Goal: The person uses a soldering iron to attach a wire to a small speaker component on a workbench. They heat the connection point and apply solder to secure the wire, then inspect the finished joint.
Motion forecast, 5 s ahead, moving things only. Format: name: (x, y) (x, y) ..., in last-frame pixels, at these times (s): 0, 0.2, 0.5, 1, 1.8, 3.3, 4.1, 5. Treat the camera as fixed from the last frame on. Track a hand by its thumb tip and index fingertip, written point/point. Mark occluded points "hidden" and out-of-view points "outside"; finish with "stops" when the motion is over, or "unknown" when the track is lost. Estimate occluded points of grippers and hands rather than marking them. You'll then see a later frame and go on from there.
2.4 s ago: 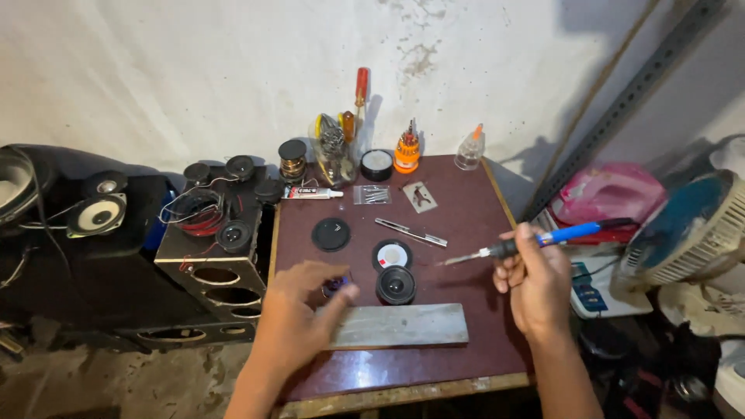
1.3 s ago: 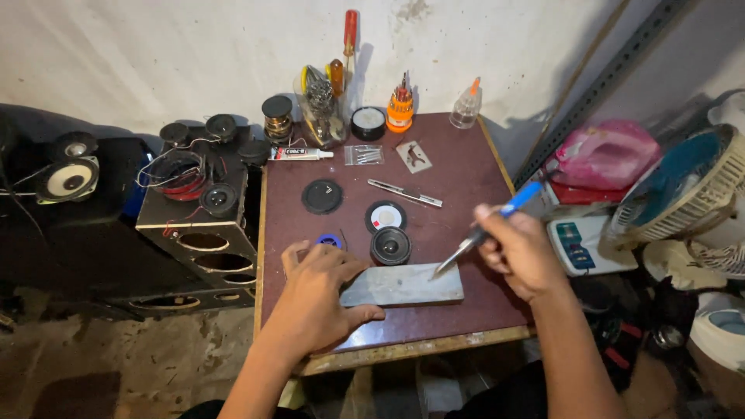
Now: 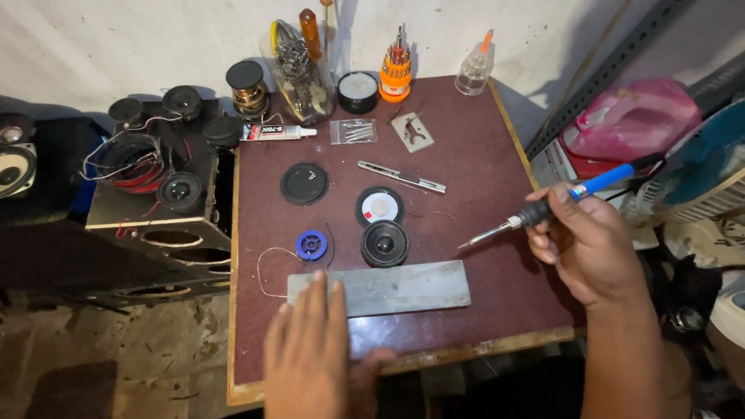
blue-handled soldering iron: (553, 205) (555, 204) (559, 203) (556, 204) (517, 210) (528, 208) (522, 208) (517, 204)
left hand: (401, 355)/(337, 286) (458, 379)/(389, 290) (474, 373)/(438, 301) (494, 388)/(467, 303) (393, 315)/(371, 296) stops
right hand: (555, 190)/(535, 203) (559, 186)/(538, 201) (562, 189)/(539, 197) (554, 192)/(540, 205) (500, 197)/(511, 225) (513, 196)/(515, 217) (519, 207)/(507, 199) (512, 209)/(497, 183)

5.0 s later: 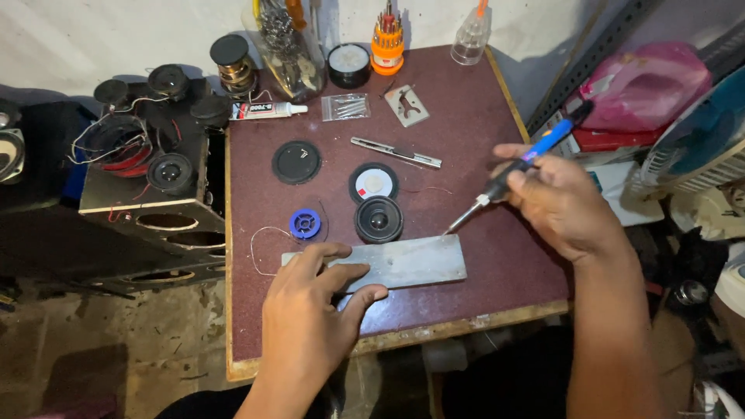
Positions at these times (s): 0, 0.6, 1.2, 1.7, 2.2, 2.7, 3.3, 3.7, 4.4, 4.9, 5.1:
blue-handled soldering iron: (514, 175) (496, 170) (495, 171) (478, 188) (496, 172) (528, 150) (495, 155) (474, 173) (523, 142) (497, 132) (477, 122)
left hand: (386, 287)/(363, 269) (387, 288)/(361, 268) (385, 287)/(361, 270) (387, 291)/(355, 270) (387, 291)/(352, 263) (387, 293)/(346, 274) (376, 265)/(355, 237) (347, 202)/(346, 166) (328, 193)/(328, 170) (383, 213)/(385, 203) (385, 212)/(385, 199)
right hand: (509, 180)/(494, 154) (488, 161)/(486, 159) (486, 163)/(487, 163) (471, 178)/(475, 176) (493, 159)/(497, 160) (532, 136)/(532, 141) (511, 137)/(491, 147) (464, 159)/(460, 179) (547, 124)/(516, 151) (498, 133)/(495, 117) (473, 116)/(473, 109)

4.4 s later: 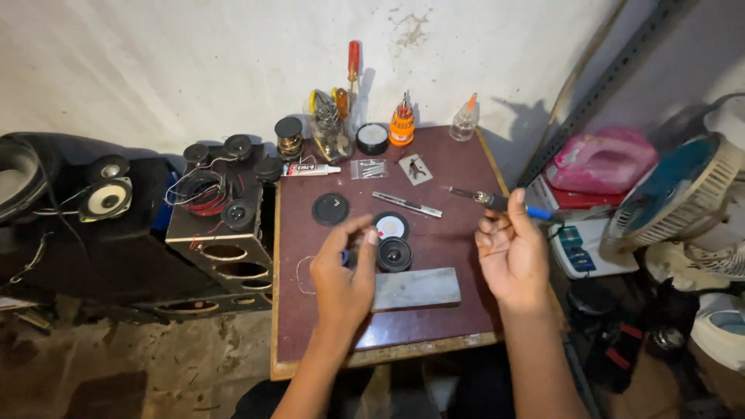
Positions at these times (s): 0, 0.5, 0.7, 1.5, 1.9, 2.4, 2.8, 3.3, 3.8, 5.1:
blue-handled soldering iron: (503, 204) (485, 195) (472, 186) (457, 180) (457, 178) (451, 174) stops
small black speaker driver: (393, 255) (393, 255) (393, 255) (393, 255) (393, 255) (393, 255) (395, 254) (399, 237) (332, 240) (377, 275)
left hand: (369, 234)/(371, 218) (405, 249)/(406, 242) (406, 249)/(406, 240) (396, 247)/(398, 234) (393, 249)/(396, 235) (341, 231)/(348, 216) (301, 218)/(302, 206) (339, 225)/(342, 214) (306, 216)/(335, 205) (393, 250)/(404, 251)
right hand: (519, 192)/(498, 209) (486, 196)/(483, 185) (468, 182)/(469, 177) (453, 178)/(471, 186) (457, 172)/(460, 181) (457, 192)/(461, 191) (391, 267)/(401, 229) (385, 251)/(400, 216) (424, 214)/(415, 207) (419, 198)/(418, 203)

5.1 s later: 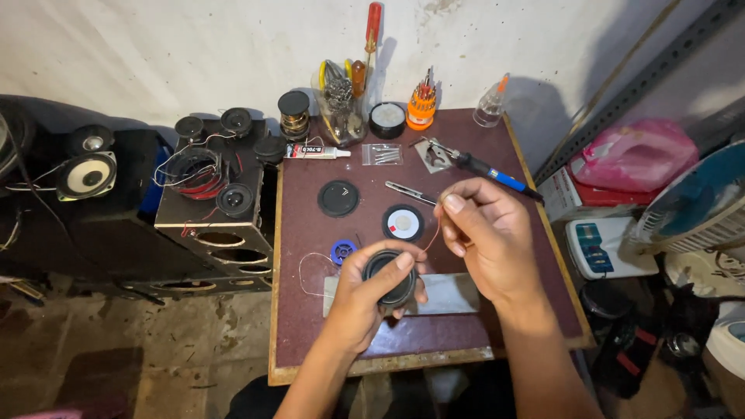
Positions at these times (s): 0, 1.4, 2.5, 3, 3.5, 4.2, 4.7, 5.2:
small black speaker driver: (389, 278) (382, 276) (373, 275) (371, 276) (369, 276) (360, 265) (367, 267) (368, 268)
short thin red wire: (434, 235) (406, 247) (414, 247) (410, 246) (415, 237) (403, 237) stops
left hand: (413, 259)/(424, 259) (403, 252)/(405, 255) (415, 255)/(407, 243) (403, 251)/(405, 247) (398, 250)/(399, 247) (383, 238)/(390, 231) (392, 243)/(398, 247) (397, 245)/(401, 247)
right hand: (448, 200)/(446, 204) (438, 239)/(413, 245) (433, 239)/(418, 238) (431, 238)/(417, 231) (434, 215)/(425, 201) (416, 237)/(422, 235) (407, 249)/(411, 245) (413, 242)/(417, 241)

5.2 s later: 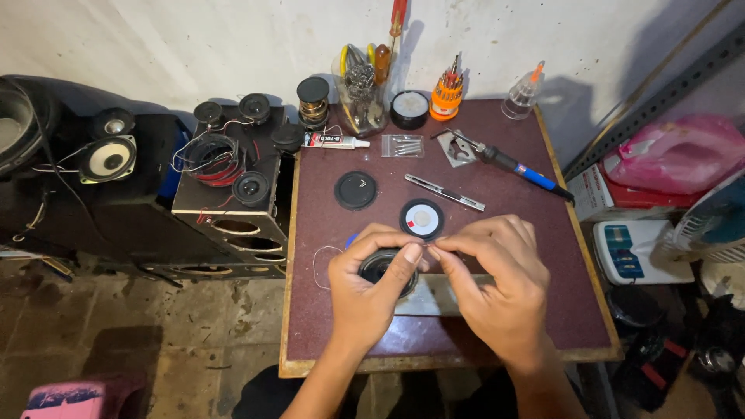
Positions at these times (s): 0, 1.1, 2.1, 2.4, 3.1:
small black speaker driver: (387, 271) (390, 270) (367, 246) (372, 240) (382, 242)
short thin red wire: (427, 243) (432, 257) (426, 260) (405, 251) (396, 263)
left hand: (418, 246)/(422, 249) (425, 251)/(425, 255) (347, 219)/(373, 218) (334, 222)/(365, 203) (346, 222)/(389, 212)
right hand: (436, 245)/(439, 244) (441, 251)/(447, 275) (443, 248)/(435, 258) (423, 251)/(411, 251) (413, 266)/(405, 262)

